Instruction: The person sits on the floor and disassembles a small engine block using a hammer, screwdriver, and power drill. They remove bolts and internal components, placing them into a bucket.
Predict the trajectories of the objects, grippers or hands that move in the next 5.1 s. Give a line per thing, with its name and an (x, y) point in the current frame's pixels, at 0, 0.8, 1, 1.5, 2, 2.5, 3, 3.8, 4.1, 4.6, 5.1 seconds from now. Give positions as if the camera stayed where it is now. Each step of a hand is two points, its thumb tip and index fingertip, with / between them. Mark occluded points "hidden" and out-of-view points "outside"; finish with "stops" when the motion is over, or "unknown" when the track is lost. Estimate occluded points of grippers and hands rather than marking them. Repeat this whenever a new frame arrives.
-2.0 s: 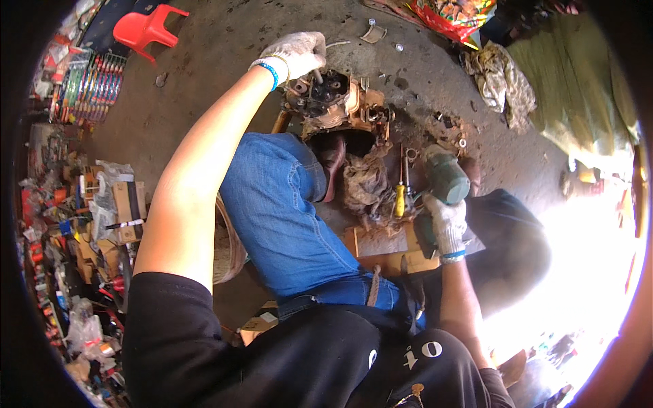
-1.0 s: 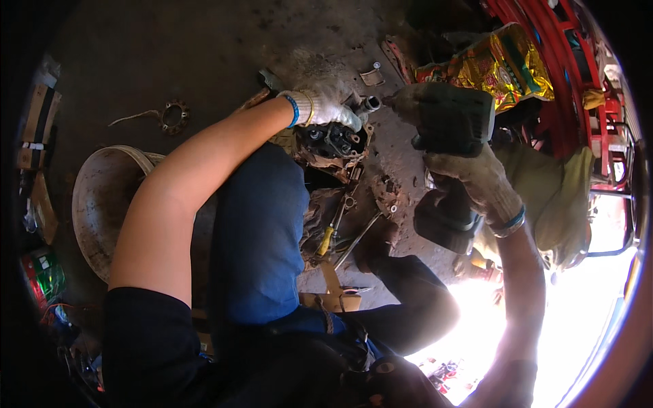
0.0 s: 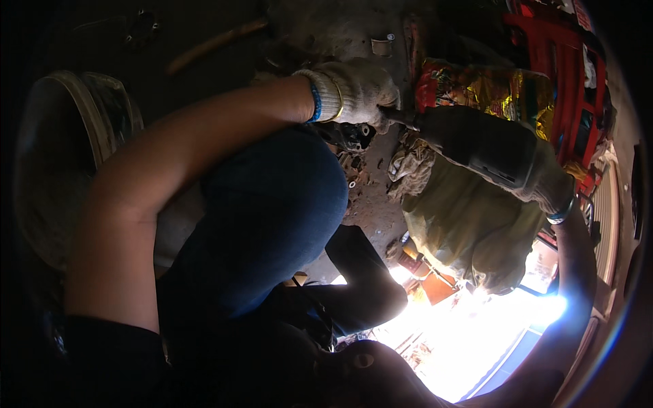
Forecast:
teal cordless power drill: (480, 145) (484, 136) (485, 137) (486, 140) (488, 138) (491, 145) (490, 142) (486, 134) (486, 139) (485, 147) (494, 170)
long metal socket bit: (396, 114) (383, 110) (384, 109) (385, 111) (409, 111) (408, 112) (406, 112) (405, 108) (403, 109) (407, 114) hidden
left hand: (377, 125)/(383, 117) (386, 91)/(388, 94) (382, 92)/(390, 93) (384, 74)/(377, 91) (385, 97)/(381, 93) unknown
right hand: (498, 160)/(484, 145) (476, 178)/(454, 145) (476, 180)/(453, 143) (477, 175)/(468, 174) (485, 185)/(474, 163) (473, 200)/(467, 177) (477, 195)/(471, 175) (475, 187)/(472, 158) (478, 184)/(463, 169) (482, 183)/(469, 182) (469, 222)/(465, 199)

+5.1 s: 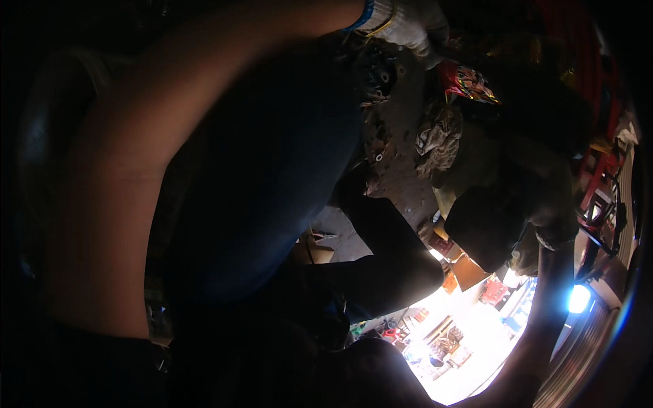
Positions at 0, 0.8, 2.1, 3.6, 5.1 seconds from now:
teal cordless power drill: (525, 112) (410, 251) (369, 244) (304, 209) (329, 238)
small engine block: (379, 78) (379, 78) (379, 78) (309, 45) (315, 59)
long metal socket bit: hidden hidden (335, 174) (326, 179) (343, 194)
right hand: (506, 173)/(499, 147) (373, 240)/(381, 218) (338, 254)/(368, 220) (302, 227)/(307, 219) (286, 178)/(292, 175)

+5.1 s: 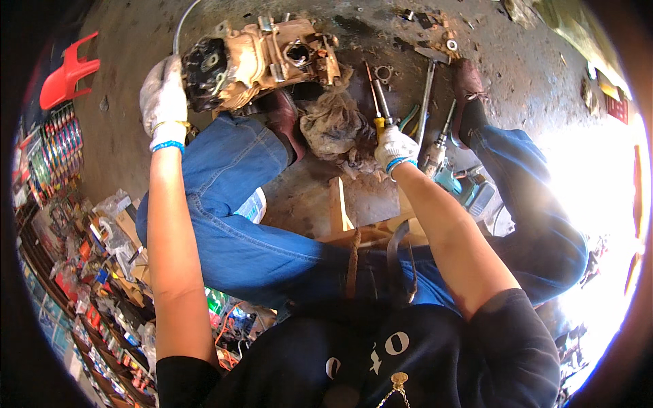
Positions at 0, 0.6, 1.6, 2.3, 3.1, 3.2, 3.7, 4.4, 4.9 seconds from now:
yellow-handled screwdriver: (379, 120) (378, 143) (363, 172) (610, 289) (495, 251) (495, 245) (503, 205) (500, 81) (386, 133)
small engine block: (260, 63) (268, 53) (262, 65) (267, 58) (185, 61) (185, 61) (261, 65) (262, 91) (257, 101)
left hand: (173, 57)/(170, 61) (188, 44)/(184, 45) (186, 34)/(187, 40) (186, 52)/(183, 48) (160, 53)/(161, 59) (160, 55)/(163, 60) (178, 85)/(175, 78) (204, 113)/(199, 98) (244, 78)/(251, 81)
right hand: (382, 142)/(390, 133) (380, 149)/(400, 141) (392, 180)/(394, 171) (601, 266)/(626, 198) (485, 254)/(488, 239) (486, 248)/(489, 236) (539, 235)/(541, 222) (514, 83)/(518, 72) (397, 138)/(405, 109)

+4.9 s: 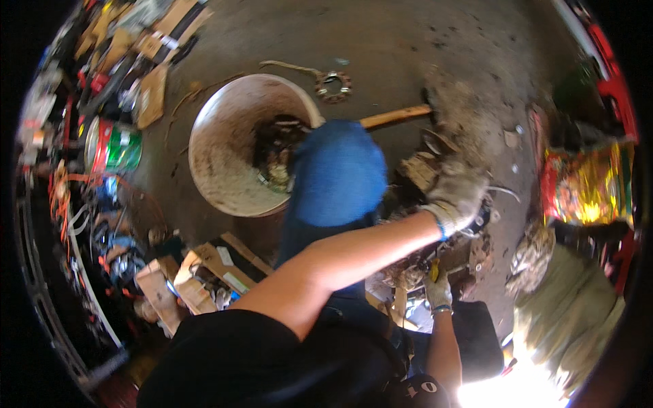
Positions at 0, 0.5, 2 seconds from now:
left hand: (470, 190)/(464, 191) (499, 180)/(492, 170) (507, 202)/(503, 179)
right hand: (425, 275)/(438, 266) (491, 234)/(515, 215) (502, 249)/(522, 230)

